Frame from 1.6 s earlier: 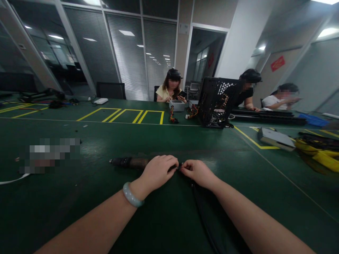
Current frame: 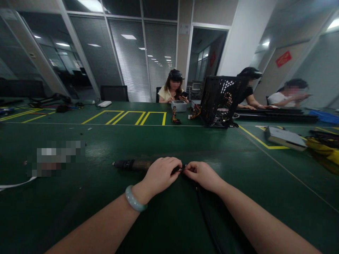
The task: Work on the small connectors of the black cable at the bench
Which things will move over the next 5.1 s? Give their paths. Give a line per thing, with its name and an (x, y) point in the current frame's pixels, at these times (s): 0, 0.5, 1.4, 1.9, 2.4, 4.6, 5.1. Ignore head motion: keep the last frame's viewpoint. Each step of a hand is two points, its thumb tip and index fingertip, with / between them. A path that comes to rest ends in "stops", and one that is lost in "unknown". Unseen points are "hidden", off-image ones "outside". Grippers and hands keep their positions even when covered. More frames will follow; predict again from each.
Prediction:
black corded electric screwdriver: (148, 166) (148, 166) (147, 166) (148, 166) (148, 166) (159, 161) (283, 172)
left hand: (179, 171)/(181, 168) (179, 172)/(180, 170) (180, 173)/(181, 168) (179, 172)/(180, 170) (179, 172)/(181, 170) (181, 173)/(183, 163) (182, 181)/(185, 171)
right hand: (185, 172)/(185, 174) (185, 172)/(185, 174) (185, 172)/(185, 174) (183, 172)/(184, 174) (182, 171)/(184, 174) (202, 164)/(204, 164) outside

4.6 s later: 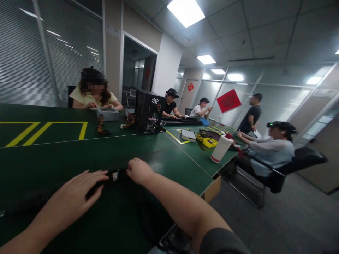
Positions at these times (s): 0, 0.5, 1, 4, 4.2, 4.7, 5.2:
black corded electric screwdriver: (66, 189) (183, 157) (198, 159) (181, 139) (121, 134) (50, 193) (66, 192)
left hand: (102, 189)/(106, 178) (105, 197)/(111, 186) unknown
right hand: (129, 171)/(131, 170) (201, 164)/(203, 166) (213, 169)/(215, 171) (193, 144)/(196, 141) (142, 143)/(147, 135) (85, 193)/(84, 178) (117, 194)/(117, 187)

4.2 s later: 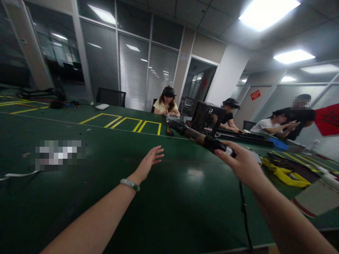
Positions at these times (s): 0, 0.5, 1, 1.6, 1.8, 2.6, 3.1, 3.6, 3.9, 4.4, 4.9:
black corded electric screwdriver: (202, 140) (154, 164) (159, 167) (153, 164) stops
left hand: (155, 148)/(162, 147) (133, 144)/(138, 147) (162, 157)/(163, 152) (173, 173)/(176, 163) (171, 172)/(176, 164) (177, 170)/(174, 168) (174, 172)/(175, 170) stops
right hand: (217, 151)/(218, 145) (166, 172)/(166, 162) (184, 183)/(183, 179) (179, 167)/(180, 168) (179, 166)/(179, 168) (179, 173)/(180, 174) (179, 173)/(179, 174) (177, 174)/(178, 176) (177, 172)/(178, 174) stops

